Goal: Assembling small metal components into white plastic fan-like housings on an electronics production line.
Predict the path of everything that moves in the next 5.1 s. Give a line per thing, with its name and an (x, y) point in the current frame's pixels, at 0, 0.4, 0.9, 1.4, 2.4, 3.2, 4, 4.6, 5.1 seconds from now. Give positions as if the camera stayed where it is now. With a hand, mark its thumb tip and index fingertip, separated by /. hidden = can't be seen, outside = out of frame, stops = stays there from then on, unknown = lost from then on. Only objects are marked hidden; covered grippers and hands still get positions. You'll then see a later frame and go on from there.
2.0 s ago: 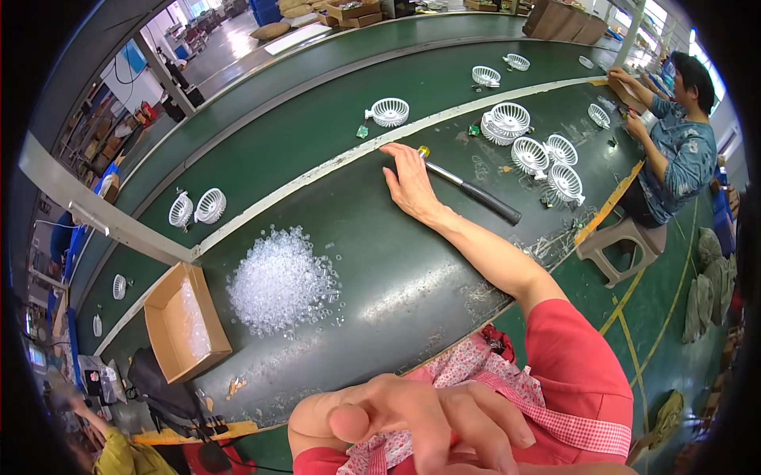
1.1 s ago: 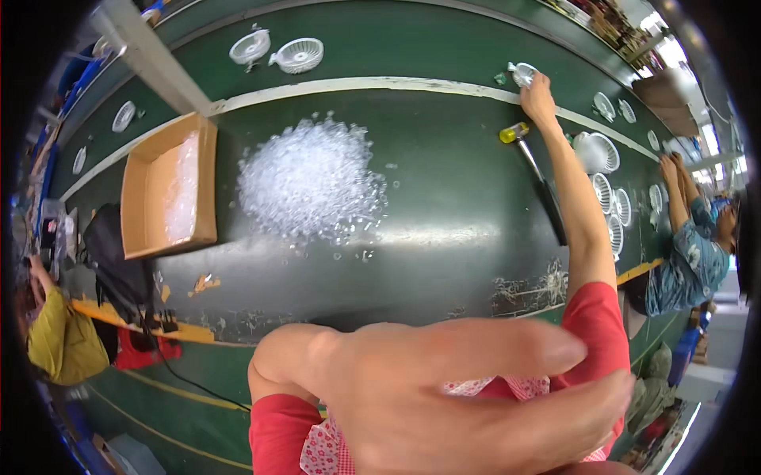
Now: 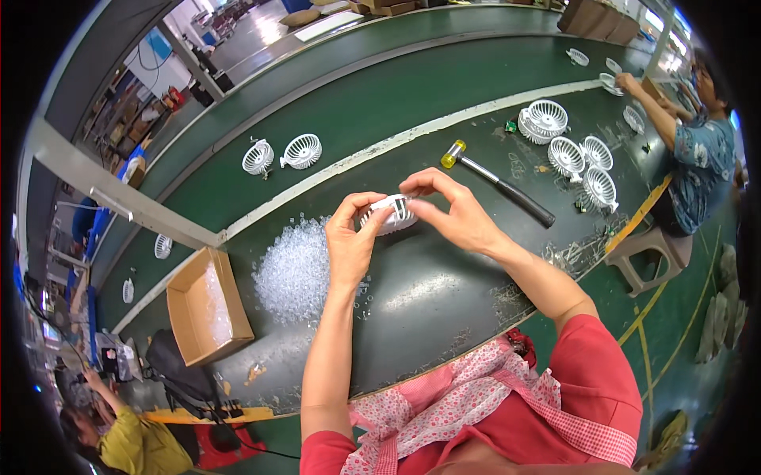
white plastic fan housing: (390, 215) (425, 225) (428, 209) (426, 192) (539, 78) stops
white plastic fan housing: (302, 151) (302, 151) (302, 151) (302, 151) (379, 139) (383, 218) (404, 223) (419, 226) (421, 226)
yellow-headed mallet with black handle: (498, 182) (498, 182) (498, 182) (498, 182) (498, 182) (498, 182) (498, 182) (498, 182) (493, 166)
left hand: (389, 209)/(383, 198) (392, 211)/(392, 202) (397, 217)/(393, 207) (397, 211)/(384, 189) (390, 238)/(401, 220) (411, 235)/(412, 218) (418, 234)/(410, 228) (427, 247)/(418, 223) (431, 248)/(418, 223)
right hand: (414, 200)/(406, 185) (418, 209)/(423, 202) (417, 215)/(419, 203) (419, 186)/(424, 180) (406, 159)/(400, 153) (426, 226)/(423, 224) (426, 226)/(422, 225) (454, 197)/(450, 184) (482, 179)/(474, 157)

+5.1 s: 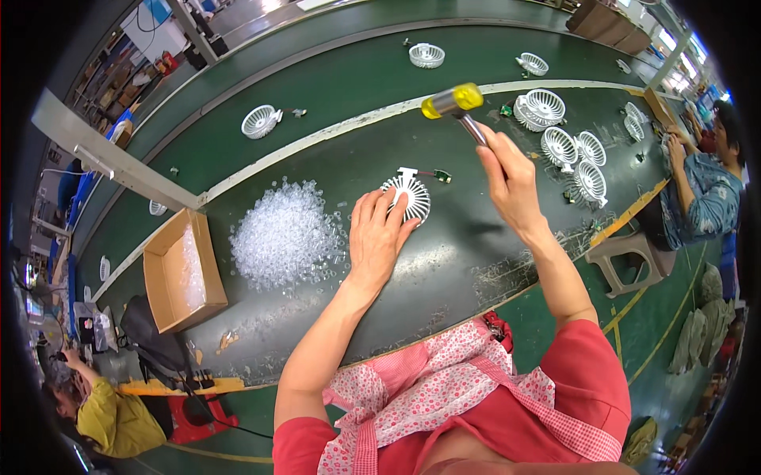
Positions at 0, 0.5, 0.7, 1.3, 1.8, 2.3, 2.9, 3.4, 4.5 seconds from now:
white plastic fan housing: (405, 199) (402, 206) (402, 205) (394, 215) (394, 223) (409, 228) (410, 149) (577, 63) (577, 63)
white plastic fan housing: (259, 121) (259, 121) (259, 121) (259, 121) (259, 121) (259, 121) (259, 121) (259, 121) (372, 190)
yellow-headed mallet with black handle: (485, 144) (497, 163) stops
left hand: (414, 222)/(403, 195) (347, 203)/(344, 192) (346, 203)/(343, 198) (359, 194)/(355, 185) (363, 194)/(368, 185) (374, 204)/(374, 196) (370, 198)/(353, 175) (385, 208)/(374, 182) (396, 213)/(396, 184)
right hand: (472, 156)/(467, 134) (441, 163)/(437, 149) (415, 179)/(415, 173) (402, 185)/(400, 176) (395, 196)/(394, 186) (396, 200)/(392, 192) (415, 146)/(417, 136) (422, 77)/(420, 57) (410, 216)/(402, 169)

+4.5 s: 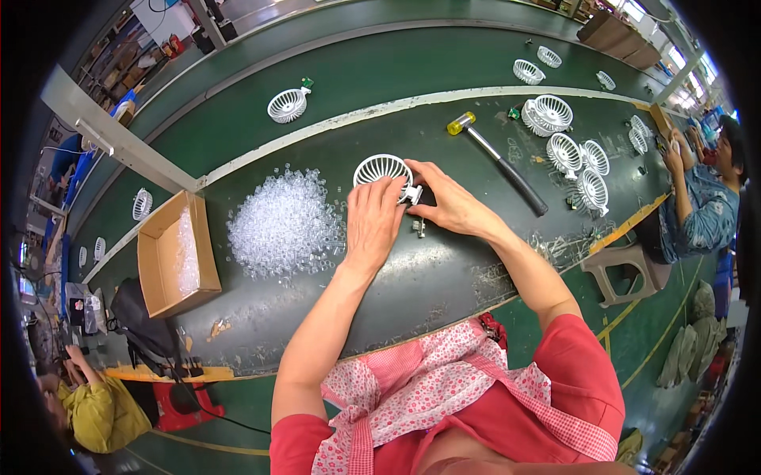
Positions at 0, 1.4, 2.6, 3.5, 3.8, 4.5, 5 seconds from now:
white plastic fan housing: (383, 179) (413, 208) (408, 193) (400, 204) (406, 207) (408, 220) (412, 223)
left hand: (398, 207)/(401, 178) (402, 202)/(397, 191) (417, 218)/(413, 195) (351, 188)/(347, 187) (367, 185)/(367, 178) (380, 197)/(382, 186) (387, 199)/(384, 187)
right hand: (412, 212)/(407, 164) (413, 196)/(409, 190) (485, 169)/(481, 146) (418, 179)/(416, 172) (410, 184)/(407, 173) (406, 192)/(405, 184) (406, 195)/(403, 182)

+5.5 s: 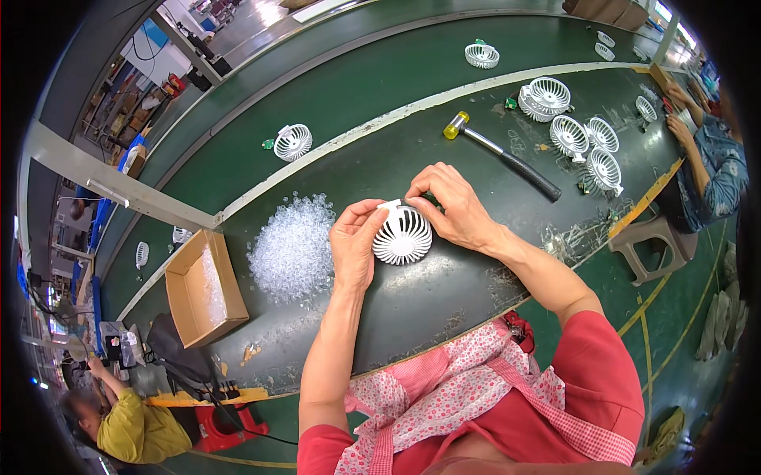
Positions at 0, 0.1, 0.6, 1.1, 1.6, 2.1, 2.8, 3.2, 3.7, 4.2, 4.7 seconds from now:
white plastic fan housing: (402, 235) (401, 234) (396, 225) (390, 228) (387, 222) (314, 115) (328, 110) stops
white plastic fan housing: (293, 141) (293, 141) (293, 141) (293, 141) (293, 141) (293, 141) (376, 124) (399, 183) (367, 197) (369, 198) (400, 221)
left hand: (383, 213)/(378, 202) (382, 213)/(377, 202) (391, 217)/(385, 206) (396, 219)/(390, 209) (390, 214)/(384, 203) (389, 212)/(366, 189) (372, 210)/(365, 190) (395, 222)/(404, 202) (391, 219)/(394, 203) (389, 219)/(393, 210) (407, 217)/(398, 210)
right hand: (413, 203)/(417, 195) (413, 203)/(418, 196) (410, 208)/(408, 198) (408, 209)/(406, 203) (409, 206)/(405, 193) (324, 117)/(329, 109) (408, 133)/(403, 129) (433, 181)/(425, 184) (409, 212)/(406, 205) (410, 217)/(410, 207) (413, 205)/(407, 208)

